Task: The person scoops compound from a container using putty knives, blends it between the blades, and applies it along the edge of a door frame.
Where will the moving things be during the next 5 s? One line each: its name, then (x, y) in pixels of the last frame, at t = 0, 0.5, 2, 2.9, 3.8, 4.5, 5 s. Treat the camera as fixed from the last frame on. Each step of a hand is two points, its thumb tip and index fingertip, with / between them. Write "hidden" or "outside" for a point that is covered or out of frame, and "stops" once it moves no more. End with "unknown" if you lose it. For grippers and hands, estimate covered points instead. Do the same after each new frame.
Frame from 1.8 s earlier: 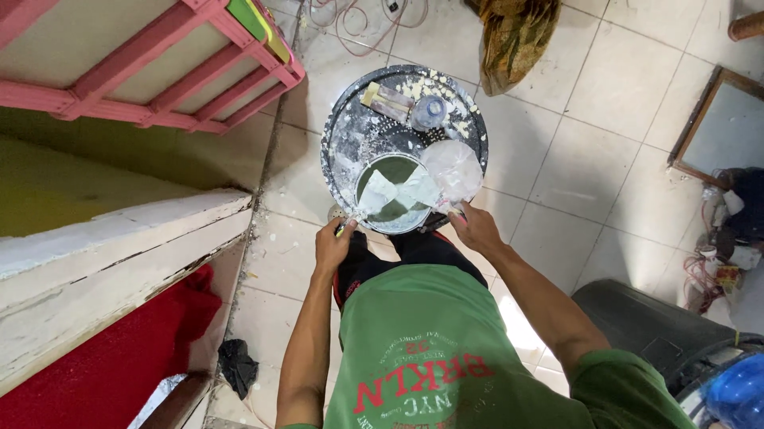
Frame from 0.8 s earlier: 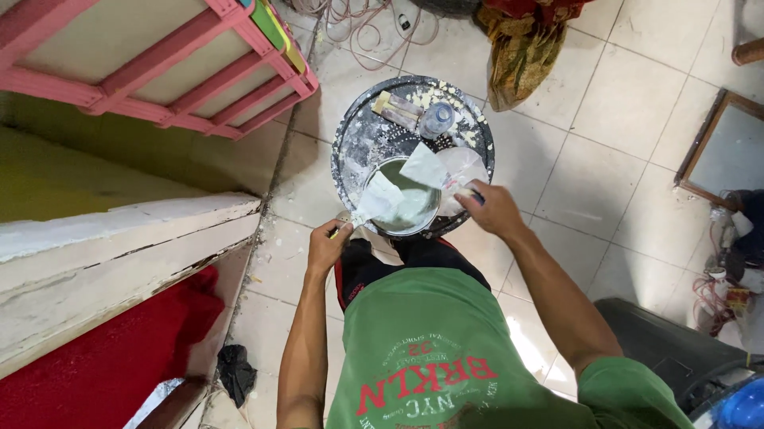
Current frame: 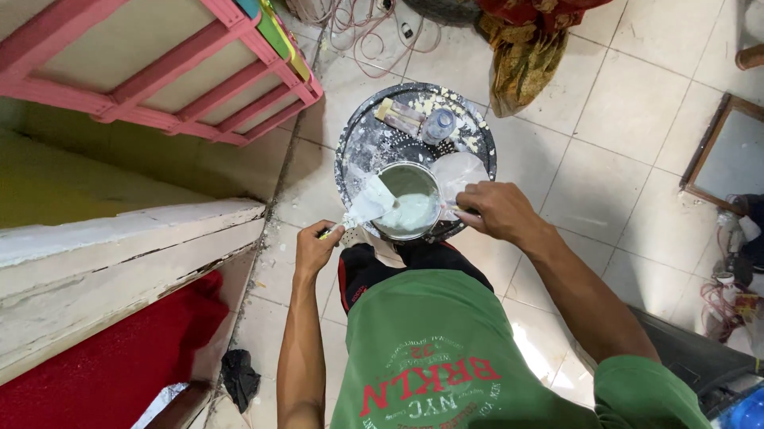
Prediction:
putty knife with black and yellow handle: (359, 210) (361, 209) (346, 242) (236, 369) outside outside outside
putty knife with red-marked neck and dark handle: (444, 206) (442, 207) (453, 210) (258, 273) outside outside outside
left hand: (342, 228)/(341, 231) (345, 226)/(346, 233) (336, 266)/(340, 272) (248, 399)/(259, 389) outside outside outside
right hand: (459, 215)/(462, 204) (464, 231)/(467, 214) (465, 229)/(468, 221) (285, 275)/(290, 274) outside outside outside

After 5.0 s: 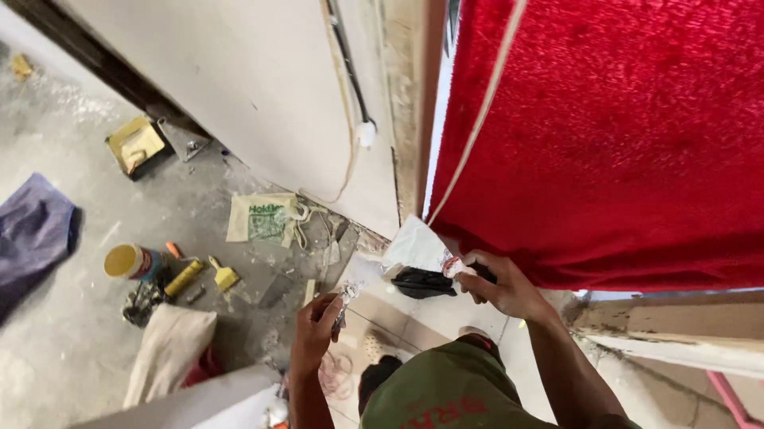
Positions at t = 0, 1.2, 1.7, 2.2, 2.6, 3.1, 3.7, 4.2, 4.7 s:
putty knife with black and yellow handle: (352, 286) (302, 161) (292, 142) (285, 125) (273, 127) (282, 138) (280, 155) stops
putty knife with red-marked neck and dark handle: (436, 257) (407, 128) (408, 73) (379, 58) (384, 77) (405, 39) outside outside (386, 80)
left hand: (339, 301)/(346, 299) (262, 167)/(267, 171) (254, 142)/(260, 148) (249, 119)/(256, 125) (233, 118)/(243, 127) (246, 130)/(254, 138) (246, 150)/(254, 160) (246, 146)/(252, 155) (242, 149)/(249, 154)
right hand: (459, 276)/(460, 277) (430, 145)/(429, 149) (432, 105)/(461, 89) (385, 82)/(413, 91) (389, 103)/(413, 102) (409, 64)/(432, 68) (384, 13)/(416, 16) (380, 11)/(398, 38) (370, 111)/(373, 128)

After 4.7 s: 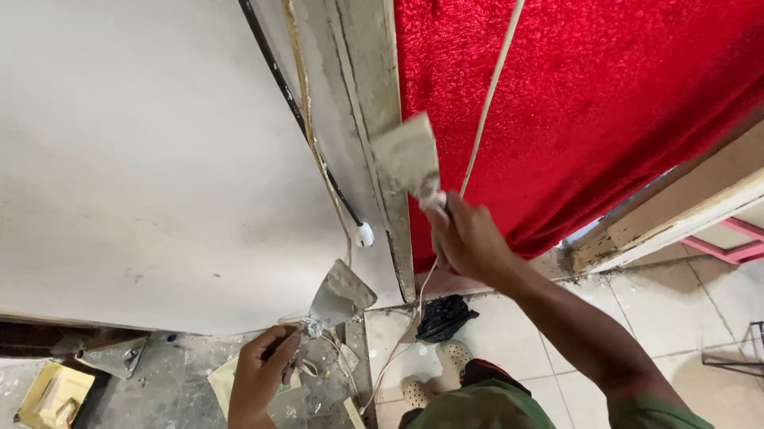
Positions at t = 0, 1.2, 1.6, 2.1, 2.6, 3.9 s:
putty knife with red-marked neck and dark handle: (419, 176) (408, 175) (412, 184) (394, 216) (397, 187) (427, 220)
left hand: (296, 337)/(301, 336) (305, 342)/(310, 337) (302, 339)/(307, 339) (295, 342)/(300, 339) (307, 336)/(312, 336) (313, 342)/(318, 342)
right hand: (432, 210)/(435, 220) (434, 186)/(445, 177) (432, 212)/(445, 217) (402, 242)/(413, 242) (407, 214)/(409, 220) (445, 237)/(448, 237)

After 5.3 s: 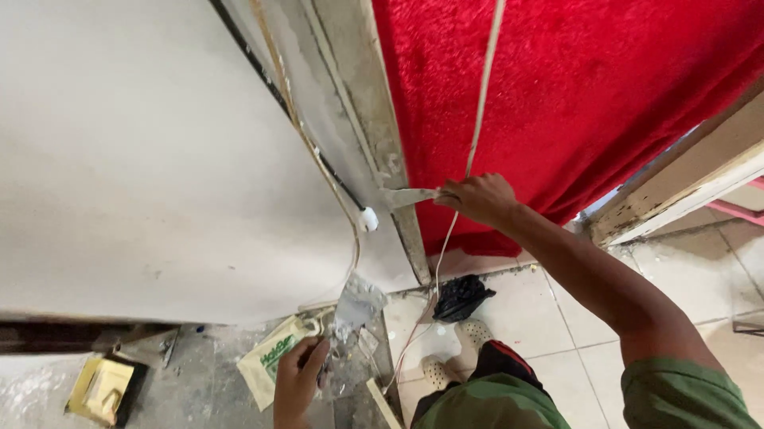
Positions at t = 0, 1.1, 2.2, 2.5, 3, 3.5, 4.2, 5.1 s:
putty knife with black and yellow handle: (349, 318) (346, 320) (352, 313) (348, 318) (342, 311) (343, 314) (358, 347) (380, 372)
putty knife with red-marked neck and dark handle: (423, 195) (420, 222) (410, 135) (408, 95) (411, 57) (413, 188) (418, 275) (433, 259)
left hand: (324, 342)/(330, 345) (324, 350)/(329, 351) (330, 345)/(336, 347) (324, 347)/(331, 346) (319, 344)/(326, 338) (319, 344)/(325, 344) (332, 367)/(332, 361) (368, 400)/(367, 396)
right hand: (439, 205)/(451, 194) (428, 237)/(432, 242) (443, 154)/(466, 151) (442, 104)/(460, 98) (448, 91)/(464, 120) (422, 214)/(423, 224) (438, 268)/(439, 277) (445, 246)/(456, 251)

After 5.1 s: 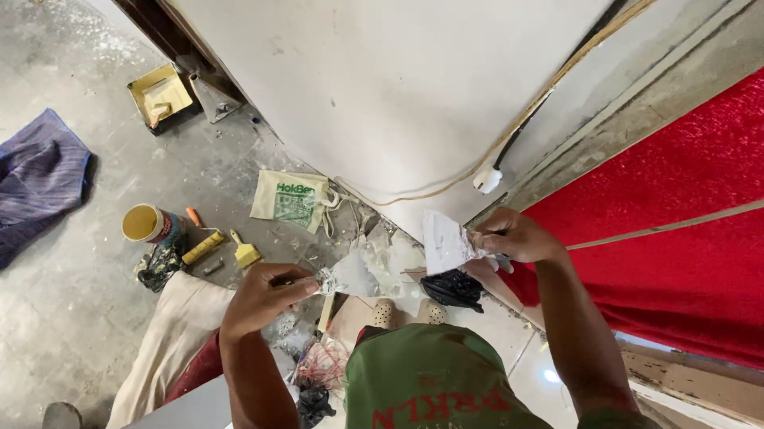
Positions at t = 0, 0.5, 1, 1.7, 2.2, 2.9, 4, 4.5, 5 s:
putty knife with black and yellow handle: (339, 279) (355, 269) (346, 261) (342, 216) (341, 204) (349, 214) (370, 222) (370, 227) (372, 268)
putty knife with red-marked neck and dark handle: (460, 243) (425, 258) (454, 230) (458, 176) (420, 211) (414, 219) (420, 232) (452, 219) (430, 240)
left hand: (314, 287)/(314, 285) (330, 276)/(331, 275) (313, 268)/(315, 266) (314, 228)/(314, 230) (318, 223)/(319, 222) (329, 236)/(325, 231) (347, 241)/(337, 232) (347, 244)/(341, 236) (340, 276)/(337, 260)
right hand: (480, 243)/(482, 256) (438, 258)/(447, 274) (467, 234)/(462, 251) (484, 193)/(484, 206) (446, 236)/(446, 238) (432, 241)/(440, 248) (435, 253)/(434, 248) (469, 241)/(466, 250) (451, 254)/(458, 273)

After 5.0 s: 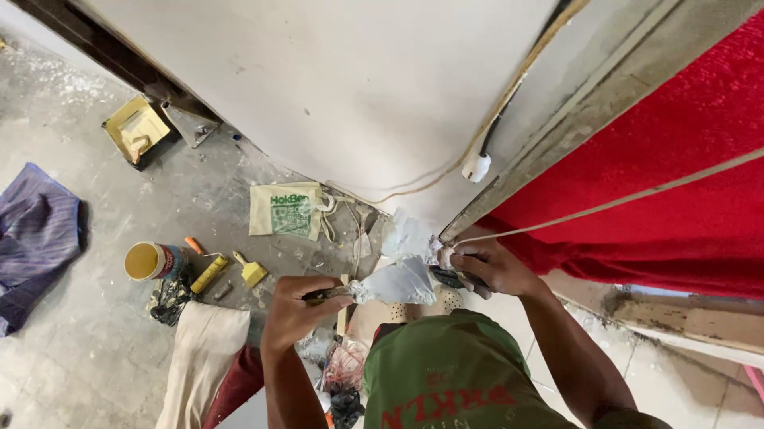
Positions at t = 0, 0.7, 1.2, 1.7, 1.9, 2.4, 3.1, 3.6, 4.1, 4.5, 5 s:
putty knife with black and yellow handle: (377, 286) (369, 280) (375, 275) (375, 280) (373, 281) (346, 280) (359, 246) (363, 248) (362, 244) (368, 243) (371, 256)
putty knife with red-marked neck and dark handle: (430, 248) (444, 240) (443, 252) (445, 270) (443, 272) (447, 262) (443, 259) (444, 259) (445, 258) (445, 256) (435, 259)
left hand: (347, 301)/(341, 284) (339, 294)/(337, 286) (344, 287)/(346, 286) (348, 290)/(350, 288) (346, 292)/(348, 289) (318, 298)/(322, 288) (339, 272)/(336, 266) (343, 270)/(343, 265) (344, 269)/(342, 265) (349, 271)/(345, 266) (352, 284)/(342, 274)
right hand: (453, 258)/(464, 276) (473, 254)/(474, 269) (460, 274)/(462, 257) (460, 286)/(456, 259) (461, 286)/(457, 259) (469, 281)/(469, 257) (476, 282)/(475, 302) (475, 281)/(474, 301) (475, 281)/(475, 301) (473, 280)/(472, 301) (463, 276)/(468, 300)

